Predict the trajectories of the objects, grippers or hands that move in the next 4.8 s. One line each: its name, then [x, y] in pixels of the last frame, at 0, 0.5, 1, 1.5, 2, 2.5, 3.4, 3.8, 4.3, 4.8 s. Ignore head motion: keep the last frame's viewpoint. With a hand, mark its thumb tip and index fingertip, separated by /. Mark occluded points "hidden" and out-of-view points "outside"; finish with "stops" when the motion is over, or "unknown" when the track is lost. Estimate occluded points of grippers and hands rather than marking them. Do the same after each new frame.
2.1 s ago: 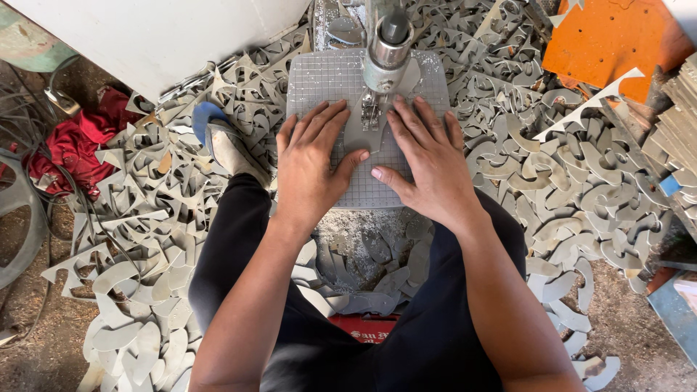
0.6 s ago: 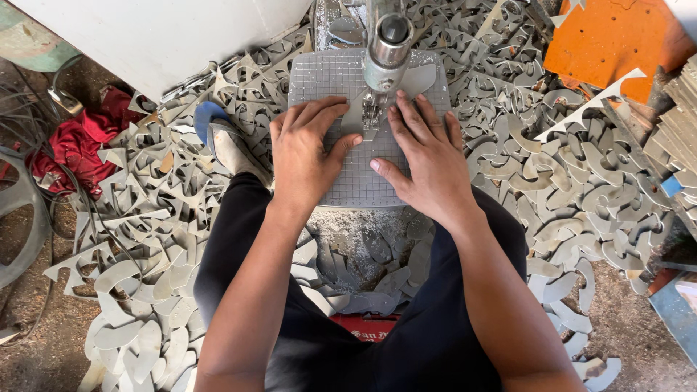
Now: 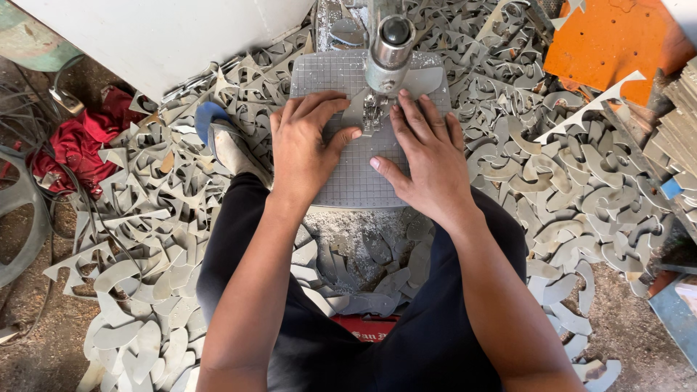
curved grey flat piece: [394, 94] [401, 91] [401, 88] [331, 70] [334, 178] [518, 224] hidden hidden hidden hidden
curved grey flat piece: hidden hidden hidden hidden hidden hidden hidden hidden [378, 169] [378, 154]
left hand: [361, 135]/[346, 101] [359, 130]/[360, 102] [361, 124]/[362, 95] [346, 127]/[326, 97] [372, 242]/[369, 229] [389, 304]/[388, 293] [330, 238]/[330, 232] [390, 278]/[399, 279] [343, 163]/[337, 154] [362, 177]/[347, 145]
right hand: [374, 162]/[397, 111] [374, 161]/[398, 108] [375, 155]/[398, 106] [420, 134]/[450, 94] [381, 223]/[370, 194] [483, 223]/[479, 213] [413, 246]/[415, 222] [422, 233]/[428, 219] [443, 176]/[453, 147] [401, 170]/[409, 134]

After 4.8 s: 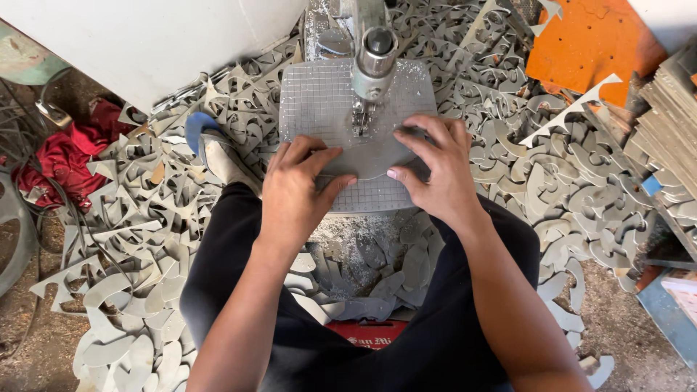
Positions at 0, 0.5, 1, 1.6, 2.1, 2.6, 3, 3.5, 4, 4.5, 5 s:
curved grey flat piece: [368, 159] [368, 147] [366, 146] [366, 145] [366, 142] [365, 141] [365, 139] [364, 140] [367, 140] [367, 139] [363, 137]
left hand: [353, 182]/[338, 150] [354, 169]/[338, 138] [354, 167]/[339, 135] [351, 165]/[338, 133] [348, 160]/[338, 127] [340, 150]/[339, 115] [339, 143]/[332, 108] [373, 153]/[325, 109] [368, 154]/[330, 98] [363, 152]/[340, 89] [362, 152]/[341, 103]
right hand: [391, 174]/[398, 138] [391, 159]/[397, 123] [392, 159]/[396, 121] [390, 159]/[398, 129] [396, 155]/[401, 135] [394, 157]/[401, 142] [387, 161]/[401, 150] [386, 167]/[393, 153] [389, 174]/[402, 139] [376, 176]/[398, 150] [366, 176]/[394, 154]

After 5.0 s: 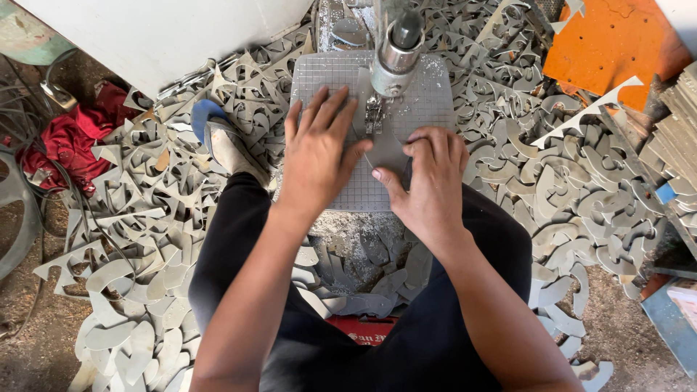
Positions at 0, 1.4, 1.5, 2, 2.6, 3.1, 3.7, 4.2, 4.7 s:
curved grey flat piece: [376, 135] [372, 134] [372, 134] [375, 135] [370, 132] [373, 127] [372, 122] [376, 116] [383, 111]
left hand: [374, 151]/[355, 99] [366, 144]/[345, 94] [366, 142]/[346, 94] [359, 161]/[355, 125] [373, 175]/[352, 118] [370, 166]/[355, 115] [366, 161]/[353, 113] [365, 156]/[351, 113] [363, 151]/[351, 112]
right hand: [377, 175]/[407, 154] [370, 177]/[400, 125] [369, 177]/[398, 125] [363, 172]/[400, 121] [377, 183]/[398, 126] [379, 181]/[401, 121] [377, 180]/[401, 121] stops

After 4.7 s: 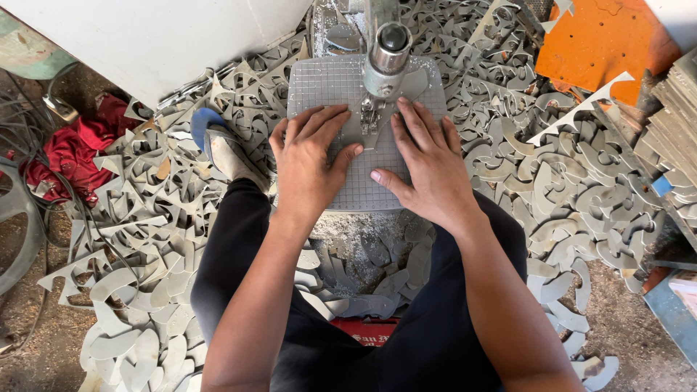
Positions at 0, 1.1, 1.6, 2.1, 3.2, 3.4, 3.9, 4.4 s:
curved grey flat piece: [378, 111] [389, 102] [395, 97] [397, 95] [338, 103] [335, 123] [356, 181] hidden
left hand: [360, 151]/[347, 113] [358, 142]/[346, 108] [358, 136]/[357, 112] [357, 130]/[357, 104] [347, 156]/[323, 128] [352, 185]/[324, 157] [354, 231]/[350, 223] [385, 303]/[387, 289]
right hand: [374, 174]/[398, 119] [375, 167]/[400, 118] [373, 166]/[401, 115] [373, 163]/[402, 113] [416, 151]/[424, 140] [455, 113]/[500, 80] [392, 227]/[384, 206] [415, 271]/[433, 264]

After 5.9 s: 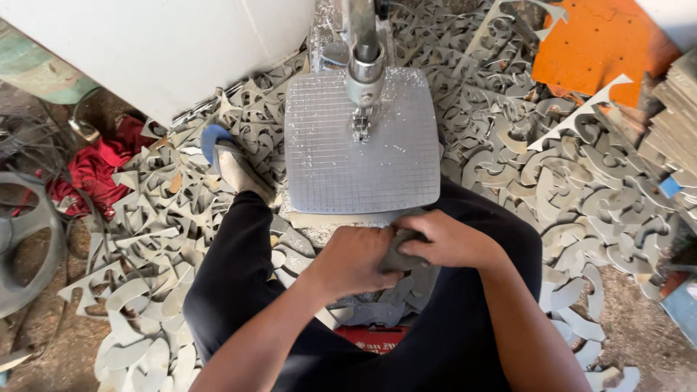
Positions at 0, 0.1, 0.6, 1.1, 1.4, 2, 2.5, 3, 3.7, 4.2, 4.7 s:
curved grey flat piece: [401, 250] [411, 252] [385, 189] [383, 173] [369, 173] [372, 161] [372, 159] [370, 158] [367, 155] [368, 152] [364, 150]
left hand: [395, 282]/[384, 250] [400, 284]/[388, 240] [356, 212]/[351, 163] [357, 190]/[367, 207] [348, 183]/[334, 173] [360, 179]/[341, 146] [361, 175]/[342, 141] [362, 175]/[342, 140] [374, 173]/[338, 131] [378, 168]/[338, 124] [374, 164]/[339, 120]
right hand: [404, 252]/[395, 232] [419, 243]/[409, 226] [432, 170]/[437, 144] [358, 224]/[360, 204] [390, 200]/[393, 164] [394, 187]/[391, 162] [394, 182]/[392, 157] [392, 182]/[392, 156] [383, 182]/[389, 158] [381, 180]/[391, 160] [374, 180]/[386, 162]

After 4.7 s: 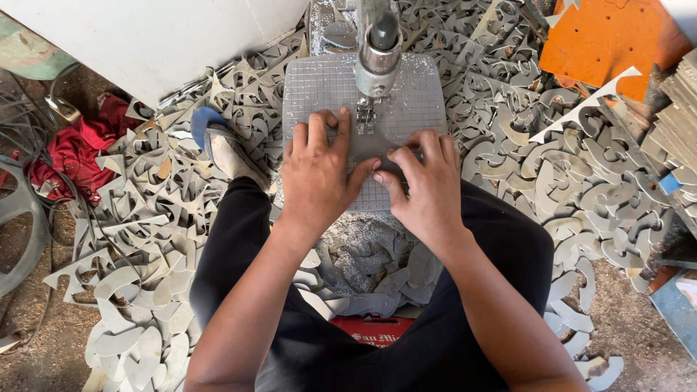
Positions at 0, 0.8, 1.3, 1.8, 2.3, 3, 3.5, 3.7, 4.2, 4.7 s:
left hand: [379, 160]/[342, 111] [371, 153]/[340, 110] [365, 152]/[344, 119] [383, 172]/[340, 116] [381, 169]/[343, 110] [367, 163]/[349, 102] [361, 159]/[356, 91] [361, 157]/[358, 89] [357, 148]/[360, 84] [365, 164]/[341, 118]
right hand: [378, 177]/[391, 158] [367, 170]/[386, 162] [364, 168]/[385, 157] [396, 180]/[418, 162] [389, 179]/[411, 164] [376, 176]/[400, 166] [365, 172]/[389, 165] [363, 172]/[386, 164] [354, 166]/[379, 161] [387, 152]/[397, 153]

